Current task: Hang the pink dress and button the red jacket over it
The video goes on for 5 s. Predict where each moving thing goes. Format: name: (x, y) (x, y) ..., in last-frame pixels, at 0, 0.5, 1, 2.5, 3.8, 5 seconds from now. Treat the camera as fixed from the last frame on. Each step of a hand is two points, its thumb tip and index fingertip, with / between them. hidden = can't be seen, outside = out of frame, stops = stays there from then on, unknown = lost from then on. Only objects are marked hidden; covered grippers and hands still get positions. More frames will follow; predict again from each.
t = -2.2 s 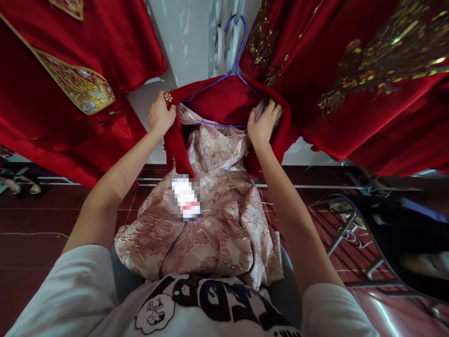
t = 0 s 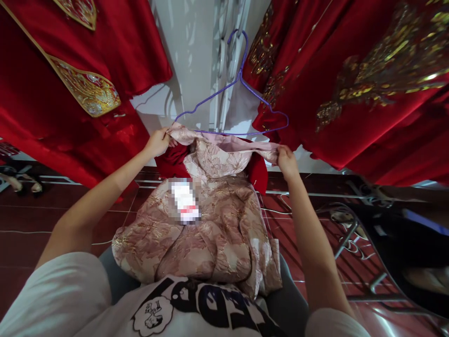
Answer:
left hand: (171, 133)/(174, 137) (194, 151)/(196, 147) (226, 151)/(227, 146) (226, 155)/(233, 157) (161, 136)/(162, 137) (161, 115)/(165, 106)
right hand: (277, 142)/(275, 149) (288, 148)/(290, 144) (322, 151)/(313, 149) (284, 118)/(284, 111) (274, 105)/(267, 107) (264, 110)/(260, 112)

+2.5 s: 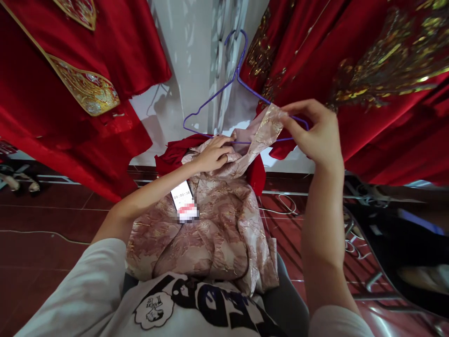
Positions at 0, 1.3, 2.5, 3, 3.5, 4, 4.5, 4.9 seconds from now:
red jacket: (174, 157) (174, 157) (174, 157) (173, 159) (173, 161) (169, 134) (196, 133) (195, 130)
pink brocade dress: (209, 223) (207, 216) (207, 213) (209, 212) (214, 217) (213, 215) (210, 221) (209, 225)
left hand: (224, 155)/(231, 157) (160, 135)/(160, 137) (160, 114)/(163, 105) unknown
right hand: (280, 118)/(280, 111) (271, 105)/(264, 107) (261, 110)/(257, 112) (261, 110)/(256, 112) (261, 110)/(256, 112) (257, 111)/(256, 115) (248, 103)/(253, 116) unknown

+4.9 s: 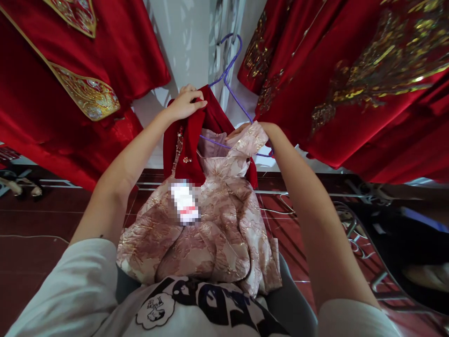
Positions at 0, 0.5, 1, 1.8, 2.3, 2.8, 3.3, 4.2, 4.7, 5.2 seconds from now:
red jacket: (195, 133) (209, 126) (213, 142) (221, 139) (221, 145) (222, 148) (222, 149) (223, 146) (223, 147) (223, 139)
left hand: (205, 104)/(202, 107) (213, 107)/(213, 108) (214, 110)/(215, 108) (220, 117)/(223, 127) (219, 136)/(221, 135) (221, 140)/(222, 140) (222, 140)/(225, 141) (226, 136)/(225, 133) (224, 137)/(230, 134) (219, 145)/(223, 139)

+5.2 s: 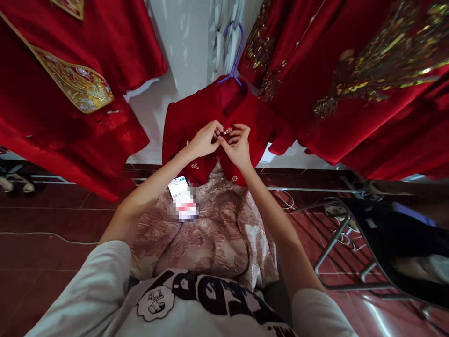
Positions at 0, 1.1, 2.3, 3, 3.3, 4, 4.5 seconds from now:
left hand: (217, 140)/(222, 134) (206, 157)/(206, 163) (198, 147)/(200, 144) (195, 170)/(200, 167) stops
right hand: (219, 139)/(233, 126) (207, 157)/(210, 147) (204, 145)/(205, 140) (221, 168)/(220, 165) (216, 174)/(220, 171) (200, 166)/(205, 163) (201, 167)/(203, 166)

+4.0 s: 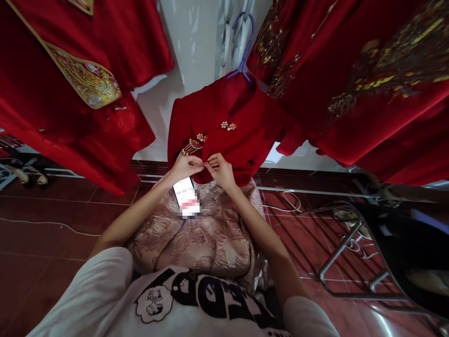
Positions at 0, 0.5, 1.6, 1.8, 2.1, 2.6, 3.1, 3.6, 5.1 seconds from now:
left hand: (202, 168)/(202, 165) (200, 167)/(203, 165) (201, 169)/(201, 168) (201, 170)/(201, 170) (200, 169)/(201, 170) (200, 173)/(203, 169) (214, 171)/(215, 170) (203, 141)/(206, 141) (234, 141)/(233, 136)
right hand: (205, 165)/(209, 162) (205, 165)/(207, 164) (206, 180)/(206, 167) (207, 179)/(206, 167) (206, 179)/(206, 167) (206, 179)/(206, 168) (214, 176)/(218, 168) (221, 169)/(227, 167) (259, 152)/(267, 161)

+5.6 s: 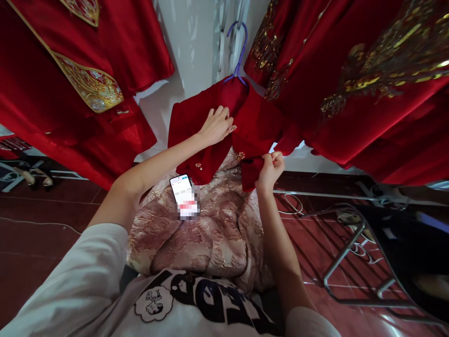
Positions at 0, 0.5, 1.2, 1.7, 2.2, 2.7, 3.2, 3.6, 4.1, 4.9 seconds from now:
red jacket: (224, 133) (223, 138) (218, 106) (220, 110) (173, 158) stops
pink brocade dress: (208, 228) (208, 228) (208, 228) (207, 214) (206, 214) (205, 215) (208, 217) (208, 221) (212, 225) (208, 225)
left hand: (234, 129)/(233, 125) (222, 124)/(225, 118) (197, 108)/(192, 115) (179, 114)/(173, 112) unknown
right hand: (268, 151)/(273, 162) (247, 141)/(251, 137) (243, 109)/(249, 115) (254, 115)/(262, 115) (277, 116)/(276, 117) (283, 115)/(280, 115) (291, 134)/(280, 136) (285, 134)/(276, 142) (290, 148)/(279, 156) (293, 147)/(287, 151)

